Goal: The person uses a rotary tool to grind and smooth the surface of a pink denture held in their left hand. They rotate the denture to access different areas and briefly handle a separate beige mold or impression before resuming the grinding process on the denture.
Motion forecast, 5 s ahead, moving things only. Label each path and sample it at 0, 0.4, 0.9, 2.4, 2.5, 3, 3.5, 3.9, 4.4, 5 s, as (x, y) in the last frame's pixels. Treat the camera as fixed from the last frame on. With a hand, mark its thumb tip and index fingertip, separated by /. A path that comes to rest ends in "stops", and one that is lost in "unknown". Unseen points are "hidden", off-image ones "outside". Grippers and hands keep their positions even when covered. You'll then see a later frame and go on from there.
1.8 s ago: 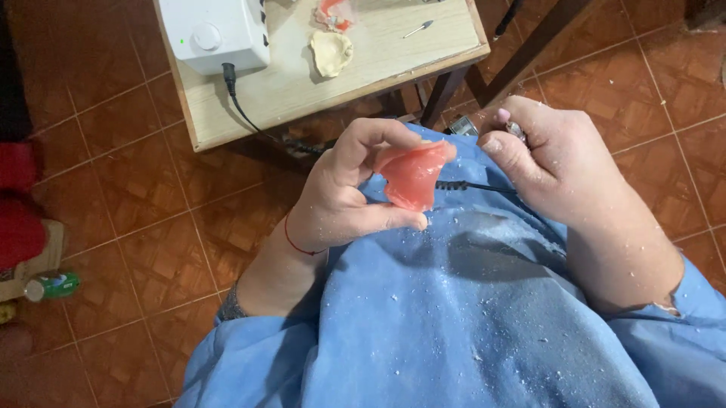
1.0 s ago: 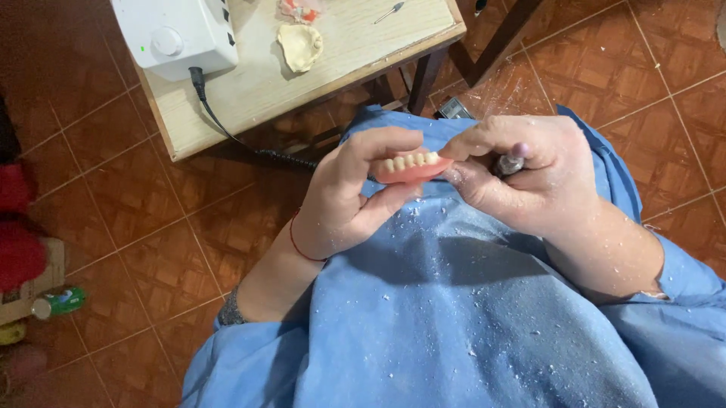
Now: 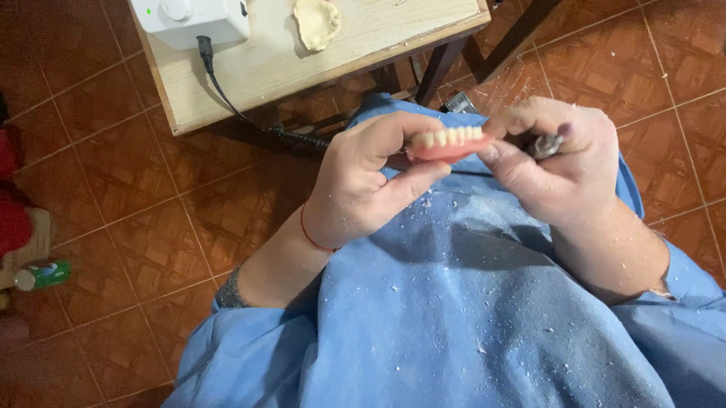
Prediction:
pink denture with white teeth: (449, 145) (439, 142) (447, 133) (445, 143) (446, 144) (445, 142) (439, 136) (437, 136) stops
rotary tool handpiece with pink bur: (546, 147) (527, 149) (533, 135) (488, 160) (490, 158) (490, 151) (480, 153) (480, 150) (478, 145) (472, 153)
left hand: (446, 168)/(443, 135) (453, 168)/(450, 154) (438, 165)/(456, 123) (460, 189)/(438, 153) (458, 190)/(438, 152) (458, 186)/(436, 155) (449, 177)/(432, 143) (447, 174)/(429, 143) (442, 169)/(425, 139) (442, 169)/(424, 138)
right hand: (484, 150)/(488, 145) (477, 149)/(480, 152) (490, 132)/(490, 139) (443, 165)/(484, 151) (444, 165)/(488, 154) (444, 166)/(484, 147) (441, 163)/(482, 150) (438, 161)/(491, 150) (440, 158)/(457, 138) (435, 156)/(470, 146)

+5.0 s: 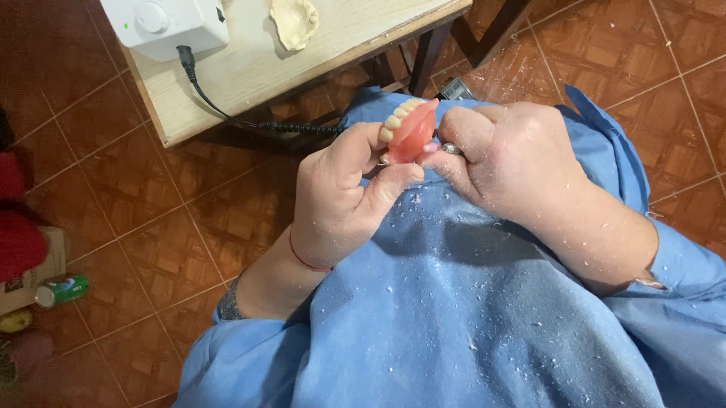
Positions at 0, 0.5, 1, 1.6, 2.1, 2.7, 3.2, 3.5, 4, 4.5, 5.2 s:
pink denture with white teeth: (412, 130) (413, 121) (418, 135) (423, 134) (430, 132) (439, 176) (416, 160) stops
rotary tool handpiece with pink bur: (454, 148) (463, 148) (487, 155) (495, 140) (502, 138) (505, 141) (471, 159) (472, 156) (469, 158) stops
left hand: (422, 168)/(402, 137) (411, 155)/(401, 133) (440, 149)/(416, 125) (408, 155)/(420, 117) (416, 160)/(427, 109) (437, 237)/(449, 132) (438, 190)/(416, 121) (441, 188)/(417, 122) (443, 191)/(421, 120) (441, 183)/(423, 119) (440, 191)/(419, 118)
right hand: (417, 155)/(452, 141) (425, 169)/(463, 142) (441, 161)/(441, 141) (453, 142)/(449, 149) (460, 142)/(456, 143) (468, 165)/(456, 162) (435, 188)/(477, 156) (434, 186)/(470, 154) (436, 181)/(467, 155) (433, 173)/(466, 155) (431, 175)/(472, 152)

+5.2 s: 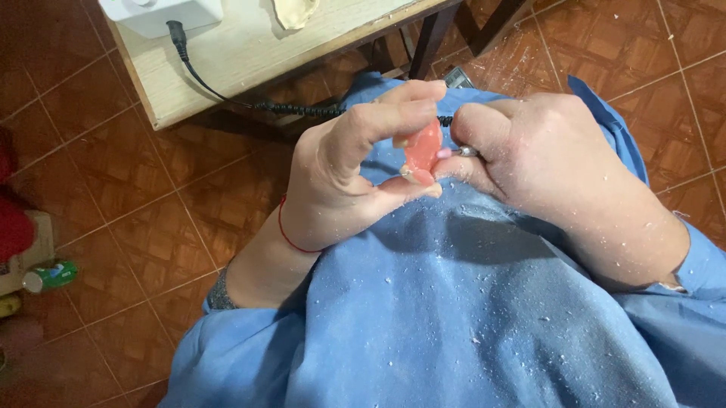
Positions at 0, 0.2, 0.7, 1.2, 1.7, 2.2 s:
pink denture with white teeth: (422, 150) (420, 147) (422, 147) (417, 136) (424, 137) (441, 131)
rotary tool handpiece with pink bur: (470, 151) (468, 157) (469, 149) (467, 149) (464, 157) (489, 136)
left hand: (445, 186)/(425, 110) (444, 189)/(419, 112) (445, 186)/(421, 118) (443, 186)/(410, 112) (444, 179)/(423, 99) (458, 162)/(436, 122)
right hand: (434, 170)/(476, 146) (436, 174)/(477, 147) (438, 167)/(480, 144) (439, 166)/(477, 140) (444, 165)/(490, 145) (437, 166)/(444, 139)

